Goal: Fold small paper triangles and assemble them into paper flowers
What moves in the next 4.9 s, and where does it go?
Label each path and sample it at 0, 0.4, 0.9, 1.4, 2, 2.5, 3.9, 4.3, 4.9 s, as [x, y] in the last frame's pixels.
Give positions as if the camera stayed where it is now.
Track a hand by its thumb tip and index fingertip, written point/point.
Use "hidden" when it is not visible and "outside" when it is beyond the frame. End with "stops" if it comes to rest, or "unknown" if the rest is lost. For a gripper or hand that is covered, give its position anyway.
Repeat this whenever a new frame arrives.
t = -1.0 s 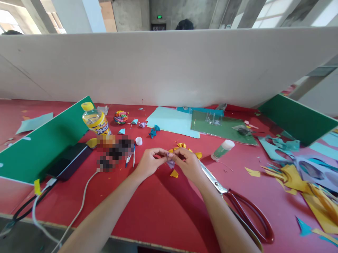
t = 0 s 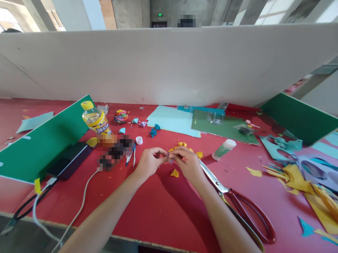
purple paper flower: [170, 158] [170, 151] [173, 153] [171, 156] [172, 158] [170, 161] [173, 155] stops
left hand: [171, 158]/[169, 155] [166, 157]/[170, 157] [170, 156]/[170, 148] [171, 156]/[170, 156] [171, 155]/[174, 155] [172, 161]/[168, 160] [171, 156]/[169, 155] [169, 155]/[172, 150] [169, 155]/[174, 151]
right hand: [174, 153]/[171, 156] [177, 150]/[171, 146] [178, 151]/[174, 148] [174, 154]/[173, 156] [176, 154]/[175, 157] [172, 157]/[170, 161] [176, 154]/[173, 151] stops

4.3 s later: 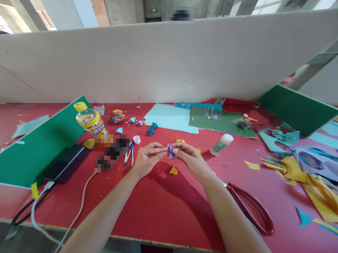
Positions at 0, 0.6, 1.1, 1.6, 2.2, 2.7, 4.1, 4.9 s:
purple paper flower: [171, 151] [169, 153] [169, 153] [169, 154] [167, 152] [170, 148] [126, 128] [126, 128]
folded yellow paper petal: hidden hidden hidden hidden hidden hidden [177, 153] [169, 153]
left hand: [166, 153]/[169, 148] [166, 154]/[170, 149] [166, 152]/[169, 152] [167, 155]/[168, 154] [169, 158]/[164, 157] [157, 147]/[160, 145] [168, 162]/[168, 148] [165, 152]/[168, 150]
right hand: [174, 150]/[171, 147] [171, 152]/[169, 149] [171, 152]/[170, 153] [172, 151]/[169, 155] [175, 148]/[171, 146] [176, 147]/[173, 141] [180, 155]/[176, 150] [171, 156]/[166, 150]

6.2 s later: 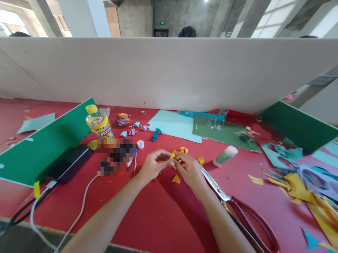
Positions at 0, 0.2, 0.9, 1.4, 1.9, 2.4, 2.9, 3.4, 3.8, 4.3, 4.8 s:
folded yellow paper triangle: [176, 179] [176, 179] [176, 179] [176, 179] [176, 179] [176, 177] [175, 164] [174, 161] [175, 162] [176, 161] [178, 163]
left hand: [173, 161]/[171, 157] [175, 164]/[172, 157] [172, 160]/[176, 162] [175, 169]/[178, 158] [174, 177]/[184, 172] [180, 183]/[180, 175] [173, 167]/[176, 166] [176, 163]/[171, 156] [178, 166]/[178, 161] [177, 163]/[173, 159] [176, 162]/[174, 160]
right hand: [173, 159]/[174, 164] [173, 158]/[175, 159] [173, 158]/[171, 158] [184, 152]/[182, 154] [181, 156]/[180, 159] [180, 157]/[178, 159] [178, 159]/[176, 161] [175, 155]/[173, 158] stops

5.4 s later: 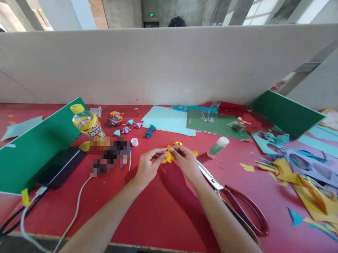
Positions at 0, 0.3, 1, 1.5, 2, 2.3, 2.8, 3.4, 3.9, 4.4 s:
folded yellow paper triangle: [168, 157] [169, 159] [165, 159] [165, 160] [165, 159] [164, 160] [165, 161] [168, 172] [168, 159] [166, 159]
left hand: [166, 155]/[167, 149] [166, 155]/[169, 154] [163, 153]/[166, 155] [164, 156]/[163, 164] [163, 156]/[166, 157] [164, 156]/[167, 158] [168, 162]/[164, 164] [167, 170]/[166, 171] [167, 163]/[161, 160] [167, 160]/[166, 161]
right hand: [171, 148]/[169, 151] [169, 149]/[167, 150] [168, 153]/[165, 154] [168, 154]/[166, 157] [169, 155]/[167, 157] [169, 157]/[167, 159] [173, 160]/[166, 163] [167, 163]/[161, 165] [170, 156]/[171, 159] [170, 157]/[171, 160]

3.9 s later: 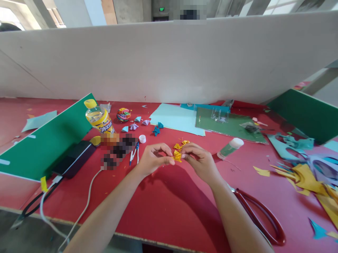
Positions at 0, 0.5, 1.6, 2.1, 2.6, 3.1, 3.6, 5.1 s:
folded yellow paper triangle: [177, 156] [175, 157] [177, 157] [177, 162] [176, 154] [175, 156] [171, 160] [178, 154]
left hand: [177, 161]/[171, 157] [177, 158]/[176, 159] [180, 161]/[174, 160] [176, 155]/[175, 159] [179, 157]/[176, 159] [177, 156]/[178, 160] [174, 161]/[175, 158] [175, 153]/[177, 155]
right hand: [181, 154]/[181, 156] [180, 155]/[181, 158] [179, 155]/[178, 158] [181, 155]/[178, 157] [177, 155]/[174, 152] [177, 153]/[176, 155] [184, 146]/[182, 148] [182, 148]/[180, 151]

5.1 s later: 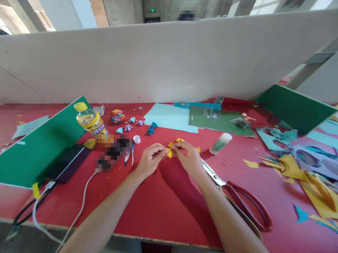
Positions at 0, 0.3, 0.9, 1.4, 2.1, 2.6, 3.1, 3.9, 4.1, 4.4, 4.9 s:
folded yellow paper triangle: [170, 153] [170, 154] [169, 152] [170, 152] [171, 156] [167, 151] [169, 154] [171, 172] [170, 170] [169, 155] [168, 156]
left hand: [167, 151]/[169, 153] [168, 153]/[169, 152] [166, 151]/[165, 146] [167, 151]/[170, 149] [170, 154]/[173, 155] [166, 151]/[170, 150] [167, 153]/[169, 153] [171, 170]/[170, 172] [170, 169]/[169, 172] [167, 154]/[163, 153] [169, 160]/[164, 157]
right hand: [173, 146]/[172, 150] [170, 147]/[169, 149] [170, 147]/[168, 150] [172, 146]/[171, 149] [170, 150]/[170, 153] [171, 149]/[170, 152] [170, 151]/[167, 154] [171, 164]/[164, 165] [171, 166]/[165, 165] [175, 152]/[170, 155] [174, 153]/[169, 156]

